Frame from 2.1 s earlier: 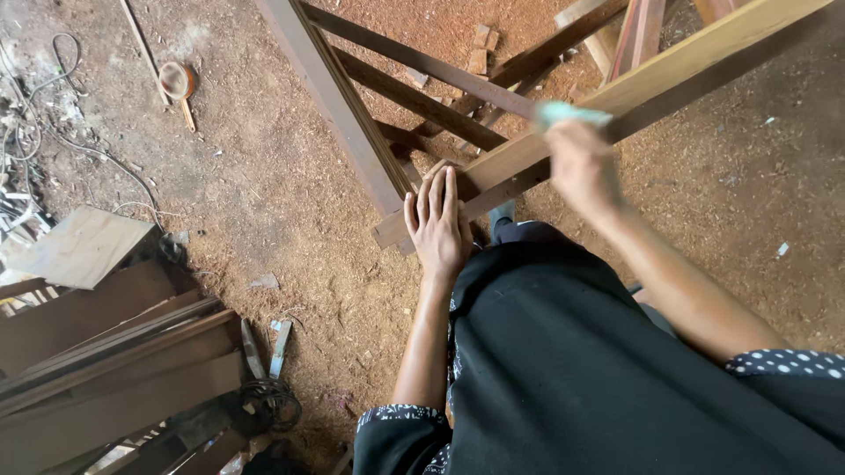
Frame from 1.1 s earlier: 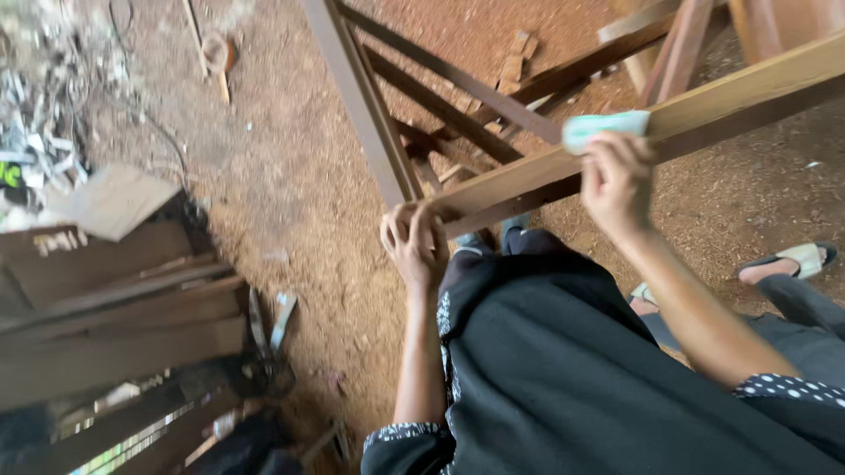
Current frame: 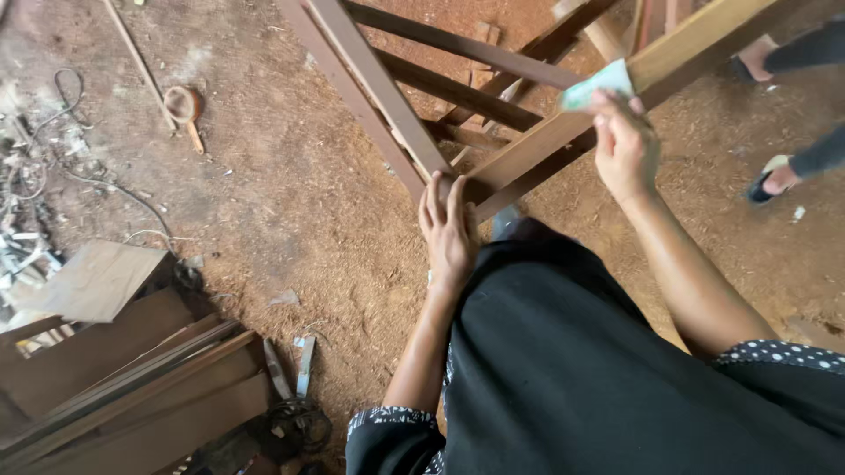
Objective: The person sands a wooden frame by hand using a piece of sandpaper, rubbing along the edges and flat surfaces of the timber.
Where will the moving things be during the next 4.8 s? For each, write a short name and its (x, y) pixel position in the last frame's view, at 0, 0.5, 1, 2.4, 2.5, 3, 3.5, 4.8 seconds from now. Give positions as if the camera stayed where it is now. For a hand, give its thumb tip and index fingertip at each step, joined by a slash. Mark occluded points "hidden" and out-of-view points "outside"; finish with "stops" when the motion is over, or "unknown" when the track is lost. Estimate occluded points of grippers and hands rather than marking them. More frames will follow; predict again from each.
light green sandpaper: (598, 87) (581, 117) (558, 143) (573, 133) (620, 101) (597, 107) (477, 150) (462, 119)
left hand: (468, 206)/(459, 179) (474, 202)/(466, 177) (512, 196)/(511, 176) (532, 204)/(519, 167) (529, 209)/(522, 170) (498, 214)/(478, 185) (409, 206)/(397, 190) (362, 133)/(369, 127)
right hand: (592, 118)/(581, 105) (574, 148)/(565, 136) (579, 159)/(562, 159) (591, 151)/(580, 145) (623, 125)/(616, 114) (585, 141)/(580, 132) (493, 165)/(480, 159) (448, 156)/(449, 149)

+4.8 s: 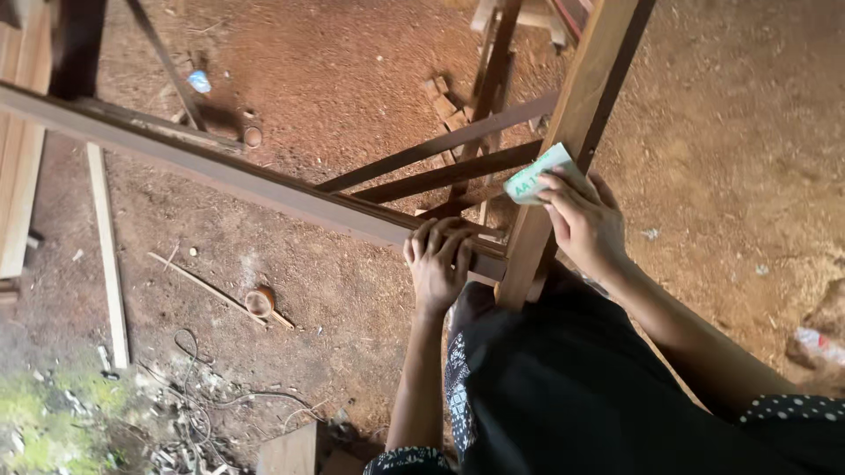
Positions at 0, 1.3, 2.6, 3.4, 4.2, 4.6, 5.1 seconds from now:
light green sandpaper: (540, 174) (517, 213) (436, 258) (487, 296) (452, 253) (485, 276) (409, 244)
left hand: (467, 241)/(468, 232) (435, 275)/(433, 223) (388, 301)/(395, 271) (407, 302)/(420, 267) (370, 268)/(375, 231) (371, 274)/(380, 235) (368, 267)/(375, 231)
right hand: (550, 209)/(547, 204) (496, 229)/(498, 219) (428, 293)/(429, 281) (467, 311)/(469, 303) (427, 276)/(428, 266) (460, 275)/(463, 268) (395, 272)/(397, 253)

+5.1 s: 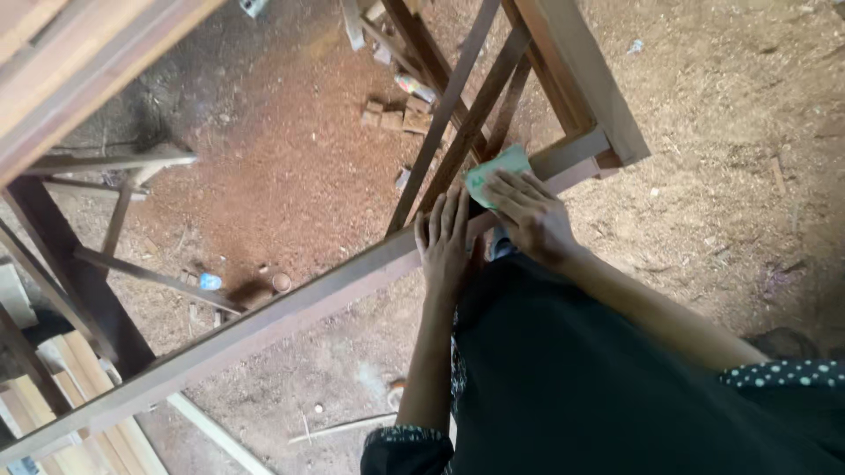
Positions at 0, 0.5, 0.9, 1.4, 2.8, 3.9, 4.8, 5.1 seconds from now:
light green sandpaper: (498, 174) (576, 137) (589, 134) (521, 174) (512, 188) (517, 174) (550, 161) (524, 167)
left hand: (482, 230)/(462, 190) (494, 232)/(465, 190) (489, 231)/(468, 189) (493, 230)/(474, 185) (491, 228)/(470, 188) (472, 233)/(451, 190) (472, 236)/(450, 199) (459, 233)/(443, 197)
right hand: (508, 209)/(495, 191) (565, 170)/(562, 161) (572, 167)/(560, 163) (522, 204)/(520, 194) (515, 218)/(499, 207) (518, 206)/(512, 200) (539, 186)/(527, 183) (524, 193)/(512, 185)

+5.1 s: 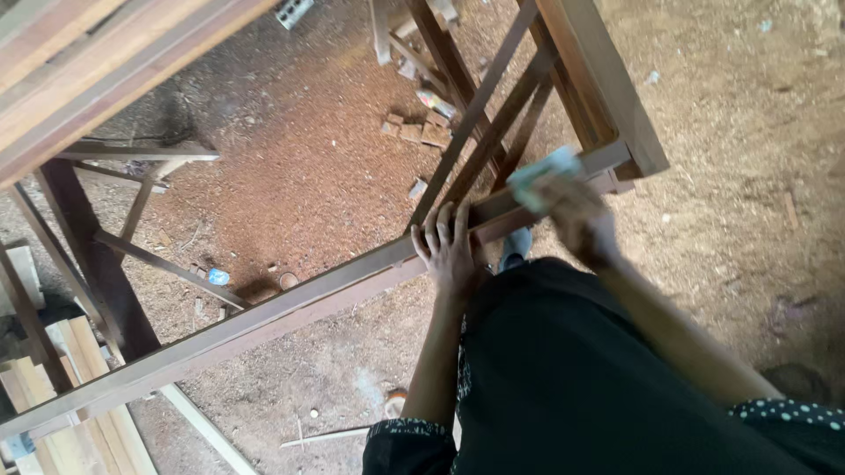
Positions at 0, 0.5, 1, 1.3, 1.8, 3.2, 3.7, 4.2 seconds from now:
light green sandpaper: (545, 174) (565, 159) (515, 183) (545, 156) (536, 168) (533, 179) (573, 151) (529, 180)
left hand: (476, 237)/(462, 200) (489, 239)/(467, 197) (485, 240)/(479, 198) (485, 237)/(478, 196) (486, 237)/(473, 199) (494, 239)/(480, 193) (490, 232)/(481, 195) (497, 234)/(488, 194)
right hand: (543, 200)/(532, 192) (560, 182)/(558, 177) (530, 205)/(519, 204) (539, 185)/(538, 181) (544, 184)/(541, 179) (536, 199)/(528, 195) (551, 184)/(546, 180) (536, 198)/(528, 190)

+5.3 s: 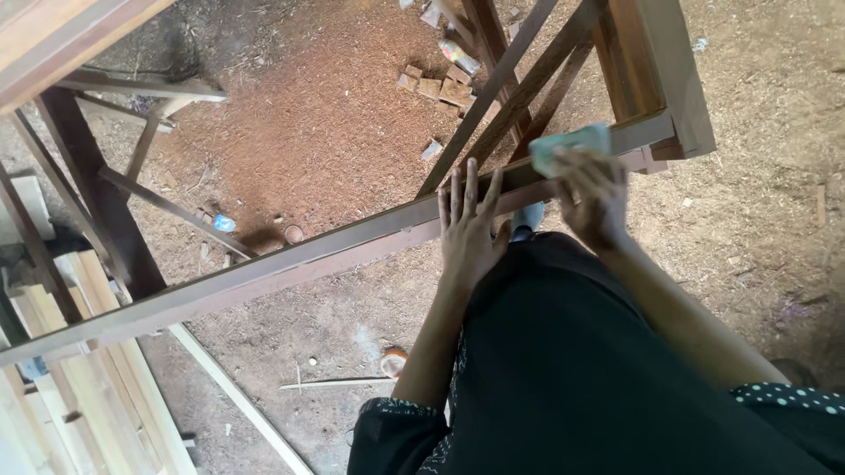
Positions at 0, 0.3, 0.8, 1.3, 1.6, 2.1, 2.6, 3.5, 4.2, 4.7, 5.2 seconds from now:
light green sandpaper: (570, 146) (651, 130) (596, 132) (570, 147) (559, 157) (635, 138) (592, 156) (629, 131) (575, 161) (571, 150) (588, 139)
left hand: (510, 224)/(499, 171) (496, 233)/(478, 181) (527, 214)/(521, 161) (528, 210)/(516, 161) (529, 213)/(515, 161) (528, 217)/(518, 165) (530, 221)/(524, 166) (537, 220)/(525, 168) (517, 199)/(501, 164) (501, 201)/(495, 168) (515, 207)/(497, 165)
right hand: (555, 179)/(556, 170) (628, 148)/(630, 143) (579, 158)/(577, 153) (572, 174)/(563, 171) (561, 185)/(556, 181) (607, 154)/(603, 152) (577, 171)/(577, 168) (604, 151)/(615, 141) (559, 188)/(556, 185) (559, 183)/(556, 174) (571, 174)/(569, 169)

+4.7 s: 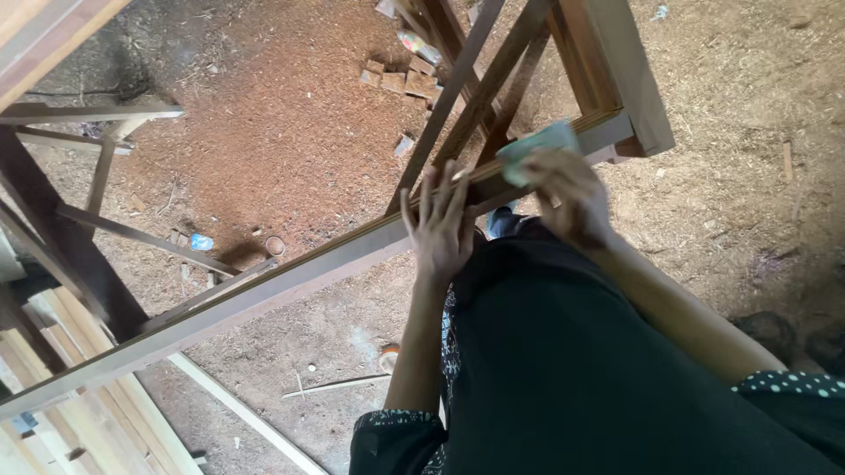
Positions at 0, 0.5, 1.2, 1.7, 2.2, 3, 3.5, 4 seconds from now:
light green sandpaper: (537, 148) (553, 135) (537, 139) (534, 162) (585, 130) (562, 133) (530, 155) (504, 173)
left hand: (473, 206)/(463, 172) (487, 210)/(465, 169) (484, 207)/(469, 168) (484, 204)/(475, 166) (477, 222)/(462, 178) (472, 224)/(456, 182) (471, 229)/(456, 186) (456, 222)/(436, 187)
right hand: (529, 182)/(525, 174) (539, 172)/(537, 167) (534, 178)/(525, 174) (532, 194)/(519, 190) (561, 161)/(555, 155) (548, 162)/(544, 155) (514, 185)/(513, 180) (500, 206)/(494, 199)

